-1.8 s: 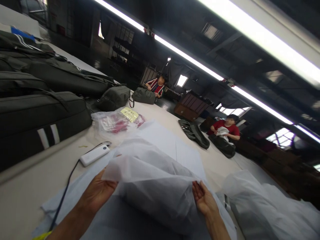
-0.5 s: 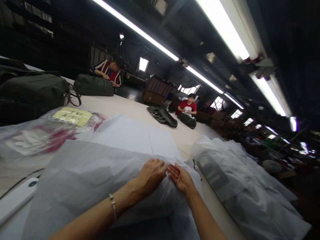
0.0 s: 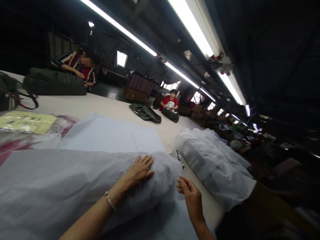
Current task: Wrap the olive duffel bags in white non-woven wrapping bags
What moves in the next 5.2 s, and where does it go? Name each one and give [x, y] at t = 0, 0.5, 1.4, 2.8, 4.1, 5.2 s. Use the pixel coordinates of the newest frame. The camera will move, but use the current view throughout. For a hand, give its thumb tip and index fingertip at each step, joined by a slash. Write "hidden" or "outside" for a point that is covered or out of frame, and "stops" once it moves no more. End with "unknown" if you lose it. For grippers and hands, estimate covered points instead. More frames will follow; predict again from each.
white non-woven wrap with duffel bag inside: [93, 190] [109, 189] [135, 186] [117, 188] [118, 187] [123, 178]
left hand: [153, 172]/[155, 160] [151, 168]/[152, 158] [152, 172]/[152, 159] [159, 153]/[158, 154] [149, 165]/[151, 158] [152, 155]/[152, 155]
right hand: [181, 180]/[179, 178] [191, 177]/[182, 176] unknown

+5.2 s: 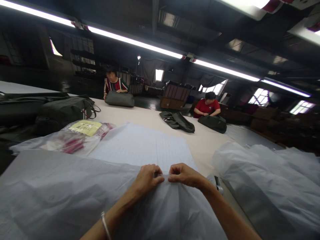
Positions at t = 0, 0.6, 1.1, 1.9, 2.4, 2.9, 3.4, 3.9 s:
white non-woven wrap with duffel bag inside: [113, 200] [114, 202] [116, 201] [152, 189] [154, 194] [124, 201] [118, 200] [117, 200]
left hand: [161, 177]/[161, 176] [160, 175]/[161, 174] [166, 203]/[167, 183] [154, 200]/[159, 184] [157, 201]/[162, 185] [167, 206]/[167, 185] [166, 210]/[169, 187] [167, 212]/[169, 187]

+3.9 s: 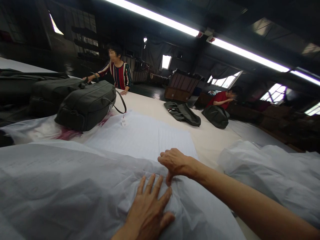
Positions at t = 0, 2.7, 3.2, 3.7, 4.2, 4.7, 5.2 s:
white non-woven wrap with duffel bag inside: [113, 197] hidden hidden [99, 212] [68, 213] [77, 207] [82, 201]

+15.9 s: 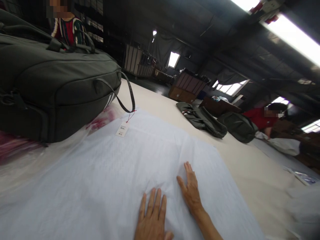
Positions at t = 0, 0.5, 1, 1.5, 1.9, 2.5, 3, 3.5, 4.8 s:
left hand: [168, 224]/[166, 197] [170, 226]/[165, 195] [172, 226]/[165, 195] [162, 221]/[165, 195] [165, 221]/[165, 196] [171, 229]/[167, 196] [169, 207]/[168, 196] [181, 180]/[180, 163] [182, 182]/[177, 167]
right hand: [179, 177]/[183, 166] [190, 181]/[191, 179] [180, 181]/[181, 169] [181, 198]/[184, 183] [185, 182]/[185, 183] [176, 173]/[178, 169] [179, 167]/[176, 167] [177, 172]/[176, 163] [175, 150]/[177, 144]

